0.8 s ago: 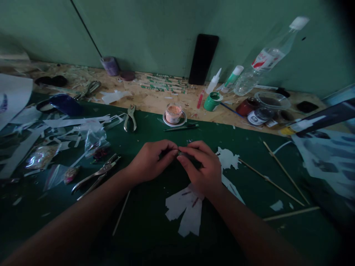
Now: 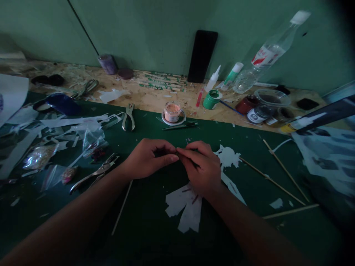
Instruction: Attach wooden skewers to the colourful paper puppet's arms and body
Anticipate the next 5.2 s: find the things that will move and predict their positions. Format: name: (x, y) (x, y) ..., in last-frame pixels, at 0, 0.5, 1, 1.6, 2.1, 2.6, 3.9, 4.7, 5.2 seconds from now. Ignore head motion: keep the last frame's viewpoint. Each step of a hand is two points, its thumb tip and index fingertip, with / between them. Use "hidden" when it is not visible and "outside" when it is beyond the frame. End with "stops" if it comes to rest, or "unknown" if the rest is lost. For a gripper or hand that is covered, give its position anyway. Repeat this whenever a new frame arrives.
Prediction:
white paper puppet: (193, 195) (193, 195) (197, 195) (184, 204) stops
wooden skewer: (123, 205) (123, 205) (123, 205) (123, 205) (110, 179) (107, 173) (122, 187) (123, 180) (127, 177)
left hand: (177, 158)/(176, 155) (177, 154)/(175, 157) (159, 134)/(151, 145) (142, 152)/(134, 153) (137, 152)/(143, 145) (140, 156)/(141, 156) (167, 150)/(166, 163) (162, 151)/(160, 165) (168, 151)/(168, 160)
right hand: (183, 153)/(176, 150) (183, 153)/(178, 148) (175, 158)/(171, 155) (219, 126)/(216, 124) (208, 110)/(207, 112) (199, 116)/(201, 109) (175, 150)/(172, 153) (172, 155)/(169, 153) (176, 150)/(173, 151)

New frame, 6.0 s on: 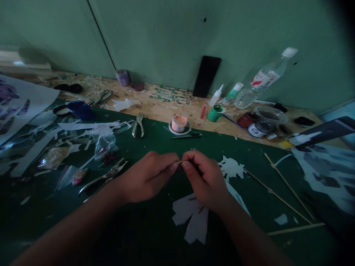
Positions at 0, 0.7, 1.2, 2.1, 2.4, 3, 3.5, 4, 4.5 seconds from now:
wooden skewer: (144, 179) (143, 173) (143, 170) (135, 174) hidden hidden hidden hidden hidden
left hand: (178, 165)/(169, 179) (176, 168)/(175, 170) (176, 169)/(175, 173) (170, 162)/(168, 168) (168, 158)/(167, 164) (171, 163)/(171, 170) (174, 163)/(173, 171) (174, 164)/(172, 173) (174, 166)/(170, 174)
right hand: (185, 164)/(183, 169) (184, 163)/(183, 168) (184, 166)/(184, 169) (184, 165)/(182, 156) (181, 166)/(179, 164) (181, 166)/(180, 165) stops

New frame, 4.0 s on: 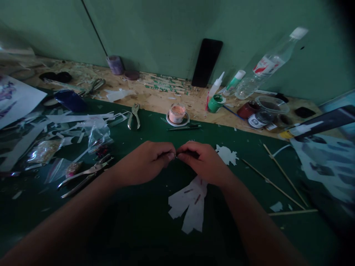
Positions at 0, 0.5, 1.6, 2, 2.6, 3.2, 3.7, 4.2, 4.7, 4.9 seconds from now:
left hand: (171, 155)/(169, 164) (171, 158)/(168, 166) (173, 158)/(170, 162) (174, 157)/(174, 162) (176, 156)/(176, 161) (178, 156)/(175, 158) (176, 156)/(175, 159) (175, 155)/(174, 159) (175, 154)/(176, 157) (175, 155)/(176, 156)

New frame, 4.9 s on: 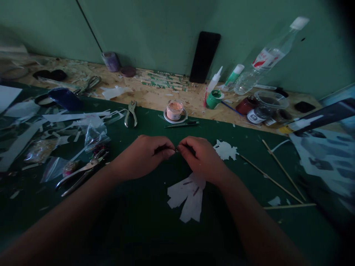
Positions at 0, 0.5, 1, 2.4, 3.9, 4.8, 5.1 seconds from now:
wooden skewer: (139, 157) (139, 157) (139, 156) (138, 156) (140, 154) (143, 149) (142, 149)
right hand: (179, 147)/(179, 152) (180, 147)/(180, 152) (179, 148)/(179, 153) (174, 155)/(175, 152) (180, 149)/(178, 150) stops

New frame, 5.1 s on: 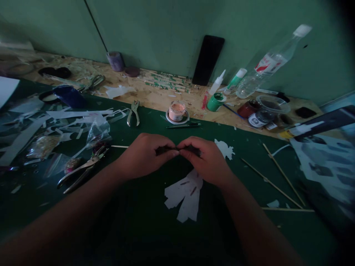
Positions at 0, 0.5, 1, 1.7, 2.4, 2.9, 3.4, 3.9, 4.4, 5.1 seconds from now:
white paper puppet: (192, 181) (191, 180) (191, 179) (190, 180) (192, 181) (192, 181) (193, 189) (192, 185) (192, 188) (191, 183)
wooden skewer: (144, 149) (140, 148) (143, 149) (140, 146) (140, 143) (137, 142) (138, 143) (138, 140) (137, 147) (135, 149)
left hand: (177, 153)/(176, 152) (172, 153)/(171, 156) (176, 153)/(174, 153) (172, 151)/(175, 145) (172, 151)/(179, 149) (171, 150)/(177, 145) (171, 148)/(177, 144) (171, 148)/(177, 145) (174, 151)/(176, 150) (171, 149)/(176, 145)
right hand: (181, 151)/(177, 150) (180, 154)/(184, 150) (183, 152)/(186, 148) (182, 151)/(179, 146) (180, 151)/(177, 146) (180, 149)/(178, 144) (180, 149)/(179, 144) (183, 146)/(181, 149) (184, 147)/(182, 151) (180, 150)/(176, 142)

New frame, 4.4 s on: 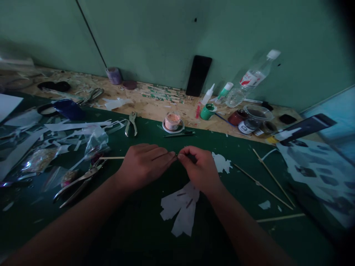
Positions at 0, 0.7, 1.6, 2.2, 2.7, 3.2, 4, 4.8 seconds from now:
white paper puppet: (189, 195) (188, 190) (189, 189) (194, 180) (202, 193) (245, 228) (279, 223) (267, 194)
wooden skewer: (136, 157) (134, 159) (137, 148) (137, 154) (137, 150) hidden hidden hidden
wooden skewer: (280, 218) (280, 218) (280, 218) (280, 218) (297, 234) outside outside outside
left hand: (171, 160)/(173, 159) (168, 157)/(173, 154) (166, 157)/(171, 156) (171, 160)/(170, 153) (183, 158)/(172, 149) unknown
right hand: (180, 155)/(179, 160) (176, 159)/(173, 151) (176, 161)/(174, 157) (241, 188)/(243, 178) (263, 215)/(264, 216) outside/(331, 211) outside outside

